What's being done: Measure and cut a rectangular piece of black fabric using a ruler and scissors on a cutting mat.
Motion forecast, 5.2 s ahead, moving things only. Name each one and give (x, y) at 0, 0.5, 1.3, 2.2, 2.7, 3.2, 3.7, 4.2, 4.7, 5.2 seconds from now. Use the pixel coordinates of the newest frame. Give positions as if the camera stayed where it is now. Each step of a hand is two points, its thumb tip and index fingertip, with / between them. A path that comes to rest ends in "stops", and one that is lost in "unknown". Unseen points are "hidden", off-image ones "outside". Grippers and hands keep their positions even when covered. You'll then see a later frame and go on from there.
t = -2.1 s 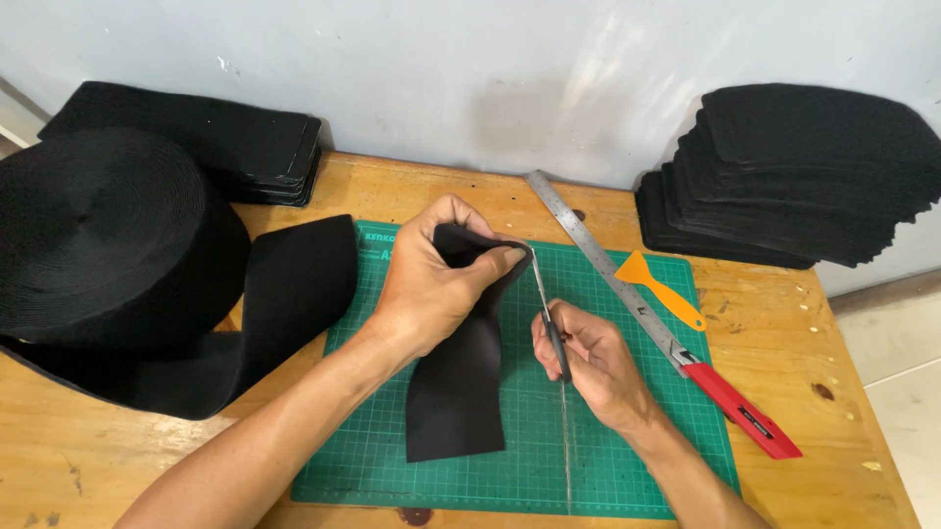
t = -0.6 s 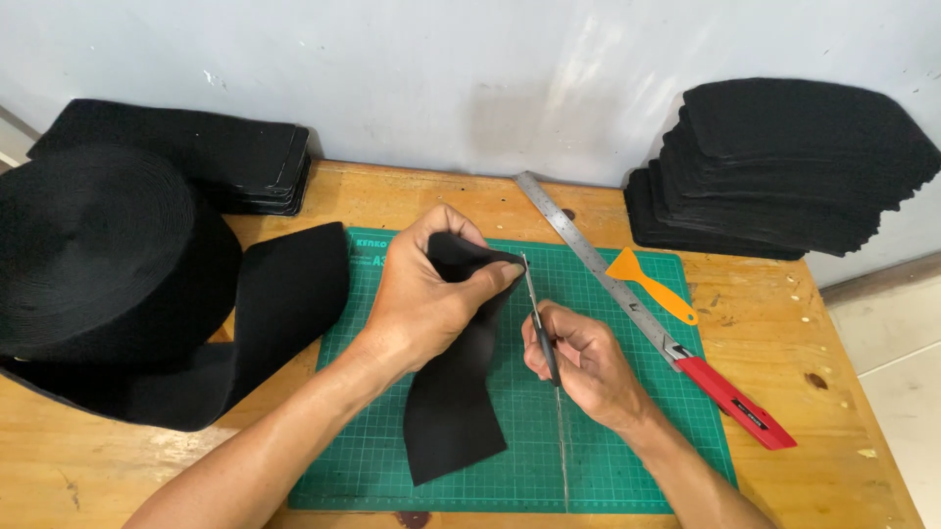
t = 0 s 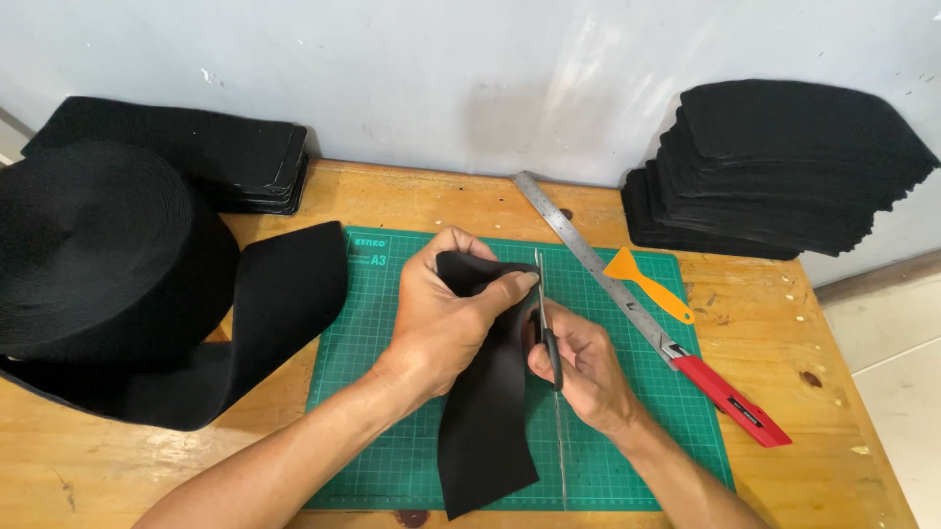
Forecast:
black fabric strip: (490, 385) (494, 383) (494, 382) (492, 379) (483, 377) (474, 373) (460, 367) (456, 368) (433, 363) (426, 358)
left hand: (526, 277)/(497, 270) (534, 270)/(502, 265) (534, 273)/(502, 265) (533, 273)/(504, 262) (535, 278)/(508, 262) (528, 276)/(503, 258) (517, 283)/(496, 262) (515, 283)/(494, 261) (508, 287)/(492, 262) (503, 282)/(488, 259)

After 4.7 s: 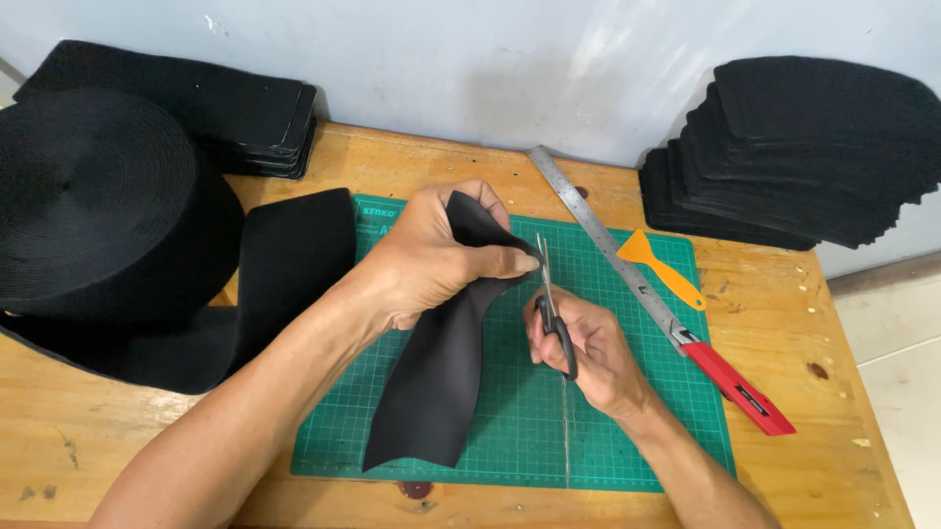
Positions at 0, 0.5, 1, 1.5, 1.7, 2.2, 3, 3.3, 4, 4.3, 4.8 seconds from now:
black fabric strip: (445, 338) (438, 332) (431, 332) (431, 333) (428, 334) (422, 332) (417, 330) (418, 329) (414, 327) (445, 337) (458, 351)
black-handled scissors: (550, 309) (547, 308) (542, 309) (541, 311) (540, 310) (547, 311) (539, 311) (539, 312) (539, 303) (617, 252) (591, 273)
left hand: (527, 263)/(510, 236) (522, 258)/(508, 233) (514, 260)/(499, 235) (515, 265)/(503, 236) (512, 271)/(502, 242) (514, 265)/(503, 236) (510, 260)/(501, 235) (509, 258)/(499, 234) (500, 259)/(495, 232) (513, 263)/(512, 234) (524, 276)/(524, 250)
right hand: (539, 338)/(533, 353) (535, 336)/(531, 353) (530, 343)/(529, 358) (531, 341)/(529, 359) (528, 341)/(530, 360) (544, 338)/(533, 355) (529, 343)/(528, 356) (524, 341)/(528, 358) (523, 326)/(534, 348) (589, 276)/(579, 242) (569, 289)/(563, 281)

